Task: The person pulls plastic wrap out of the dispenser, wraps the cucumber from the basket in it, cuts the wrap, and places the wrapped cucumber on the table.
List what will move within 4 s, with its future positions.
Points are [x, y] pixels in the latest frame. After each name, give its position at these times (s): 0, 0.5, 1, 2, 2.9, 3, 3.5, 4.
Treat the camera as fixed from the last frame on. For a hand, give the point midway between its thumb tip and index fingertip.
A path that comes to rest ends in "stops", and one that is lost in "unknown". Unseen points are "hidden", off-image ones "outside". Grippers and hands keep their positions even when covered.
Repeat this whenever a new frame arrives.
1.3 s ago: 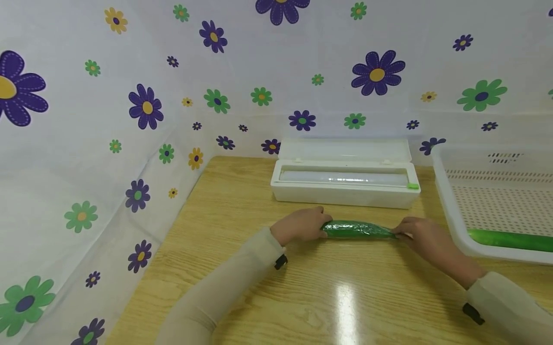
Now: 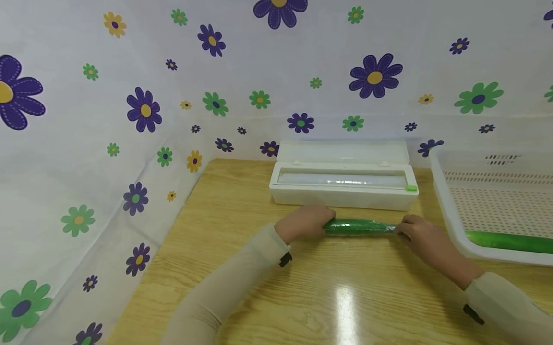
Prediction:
left hand: [314, 226] [315, 225] [315, 225] [318, 227] [274, 228] [274, 227] [273, 226] [277, 219]
right hand: [381, 232] [382, 233] [376, 227] [370, 231] [362, 232] stops

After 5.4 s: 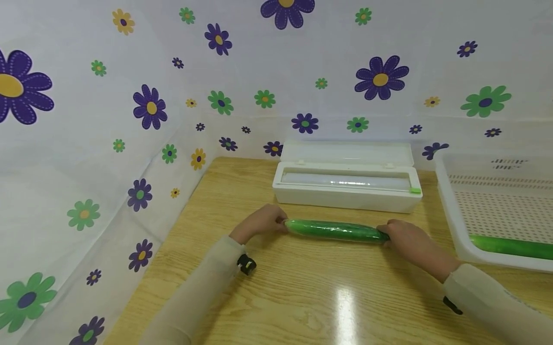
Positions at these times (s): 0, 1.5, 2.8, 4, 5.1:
green cucumber in plastic wrap: [339, 231] [338, 233] [318, 228] [260, 203] [248, 205]
left hand: [279, 227] [278, 221] [263, 217] [260, 207] [239, 210]
right hand: [365, 235] [365, 233] [349, 231] [271, 233] [318, 228]

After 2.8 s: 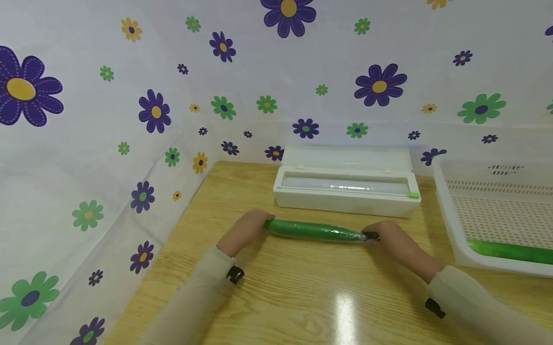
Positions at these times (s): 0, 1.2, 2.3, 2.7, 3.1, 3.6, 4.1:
green cucumber in plastic wrap: [318, 231] [262, 205] [249, 208] [233, 208] [219, 211] [217, 210] [212, 202]
left hand: [264, 220] [261, 210] [240, 213] [224, 214] [209, 212] [213, 207] [222, 190]
right hand: [349, 235] [272, 236] [318, 231] [344, 211] [355, 187] [374, 166] [387, 162]

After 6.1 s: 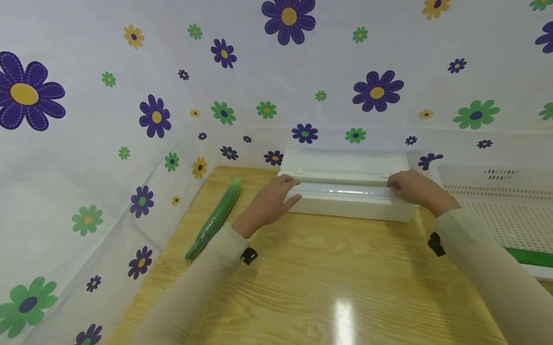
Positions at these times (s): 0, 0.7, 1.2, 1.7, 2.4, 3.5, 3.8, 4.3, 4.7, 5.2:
clear plastic wrap sheet: [344, 190] [346, 190] [345, 191] [345, 190] [347, 189] [346, 183] [346, 180] [347, 177] [348, 175] [348, 172]
left hand: [286, 187] [308, 182] [310, 184] [311, 182] [297, 181] [290, 174] [288, 171] [287, 166] [286, 161] [284, 158]
right hand: [374, 187] [375, 186] [376, 186] [374, 187] [375, 187] [379, 177] [381, 173] [385, 165] [388, 161] [393, 157]

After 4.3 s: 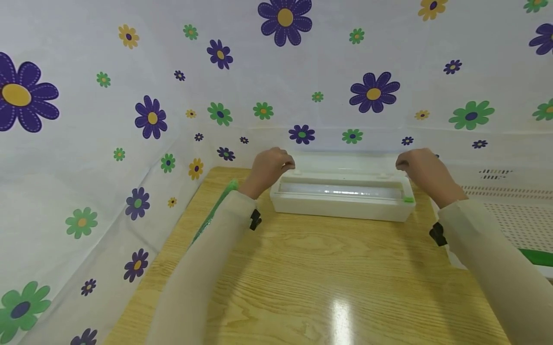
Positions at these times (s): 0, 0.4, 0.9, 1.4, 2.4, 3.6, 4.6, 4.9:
left hand: [284, 167] [283, 162] [281, 158] [279, 157] [270, 171] [272, 165] [268, 155] [264, 161]
right hand: [382, 166] [385, 162] [389, 158] [394, 157] [398, 153] [398, 152] [404, 153] [406, 157]

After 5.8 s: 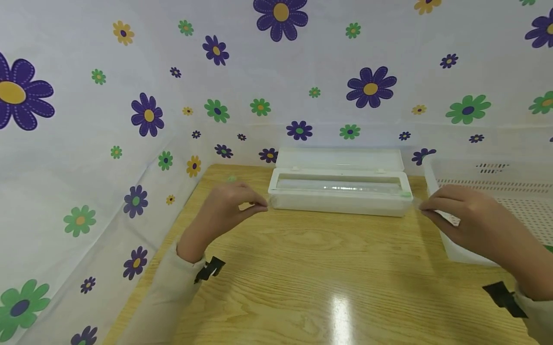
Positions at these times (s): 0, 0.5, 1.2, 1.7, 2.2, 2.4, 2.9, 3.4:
clear plastic wrap sheet: [342, 196] [341, 209] [344, 152] [346, 145] [346, 192] [345, 219] [341, 241] [342, 243]
left hand: [259, 206] [259, 220] [262, 123] [258, 113] [251, 198] [257, 242] [264, 279] [273, 277]
right hand: [405, 212] [404, 228] [408, 122] [416, 108] [419, 193] [415, 248] [394, 299] [386, 296]

